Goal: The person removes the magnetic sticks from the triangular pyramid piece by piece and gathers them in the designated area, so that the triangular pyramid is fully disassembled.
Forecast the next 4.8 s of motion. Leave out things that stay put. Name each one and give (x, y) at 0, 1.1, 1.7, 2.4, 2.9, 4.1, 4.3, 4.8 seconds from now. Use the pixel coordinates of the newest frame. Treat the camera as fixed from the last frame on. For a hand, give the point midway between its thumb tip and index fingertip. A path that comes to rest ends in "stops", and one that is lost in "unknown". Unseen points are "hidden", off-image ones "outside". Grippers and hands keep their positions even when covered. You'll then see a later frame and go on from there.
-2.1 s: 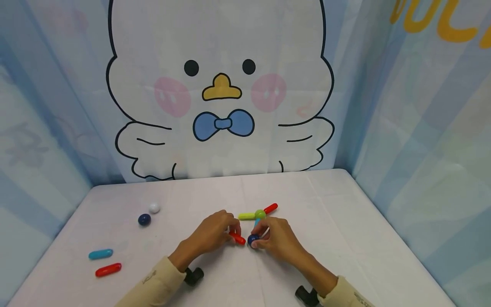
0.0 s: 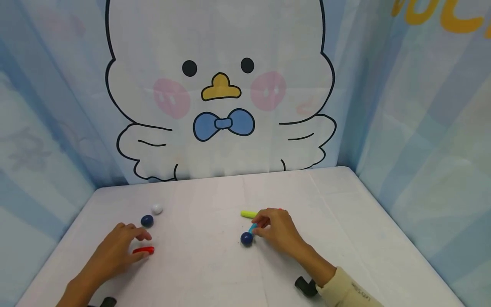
dark blue magnetic ball: (247, 239) (237, 240) (236, 234) (220, 225) (193, 210) (173, 202) stops
lime green magnetic stick: (249, 214) (251, 218) (255, 220) (255, 220) (253, 222) (254, 223) (254, 223) (250, 226)
light blue magnetic stick: (252, 229) (248, 233) (247, 232) (247, 233) (248, 235) (249, 238) (249, 238) (252, 244)
left hand: (152, 247) (220, 242) (244, 235) (229, 227) (201, 210) (182, 202) (188, 199) (235, 217)
right hand: (254, 226) (257, 228) (258, 230) (259, 231) (261, 230) stops

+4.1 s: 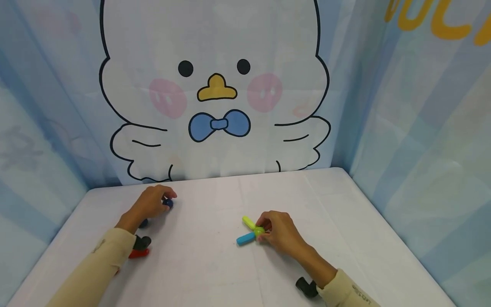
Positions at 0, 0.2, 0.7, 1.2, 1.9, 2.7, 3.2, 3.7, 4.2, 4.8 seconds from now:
lime green magnetic stick: (249, 223) (249, 224) (246, 227) (246, 228) (240, 229) (179, 251) (142, 274) (135, 274) (132, 274) (130, 275)
left hand: (177, 203) (183, 200) (231, 218) (248, 229) (242, 230) (183, 254) (147, 276) (139, 276) (181, 261) (246, 240)

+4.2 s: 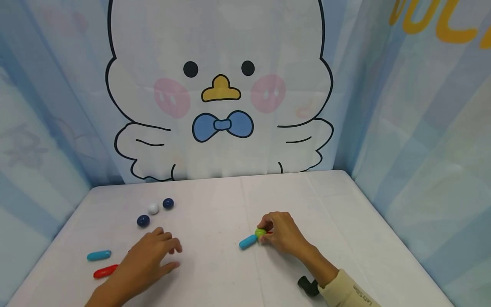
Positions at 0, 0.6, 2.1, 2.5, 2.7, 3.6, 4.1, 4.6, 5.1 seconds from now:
light blue magnetic stick: (248, 242) (247, 241) (203, 248) (185, 249) (179, 251) (174, 254) stops
left hand: (183, 260) (248, 241) (206, 248) (187, 251) (181, 252) (196, 249) (246, 239) (263, 235) (264, 233)
right hand: (260, 234) (260, 233) (261, 234) (261, 234) (261, 234) (271, 232) (275, 239) stops

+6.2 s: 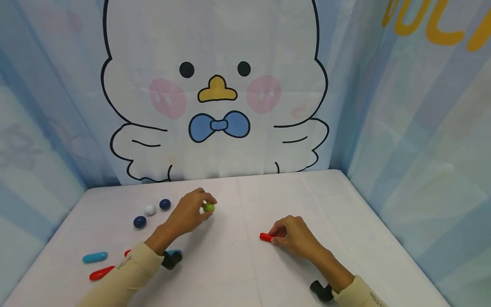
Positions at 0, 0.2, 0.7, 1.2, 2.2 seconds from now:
lime green magnetic ball: (209, 207) (193, 203) (154, 198) (130, 201) hidden
left hand: (216, 208) (200, 203) (161, 198) (136, 201) unknown

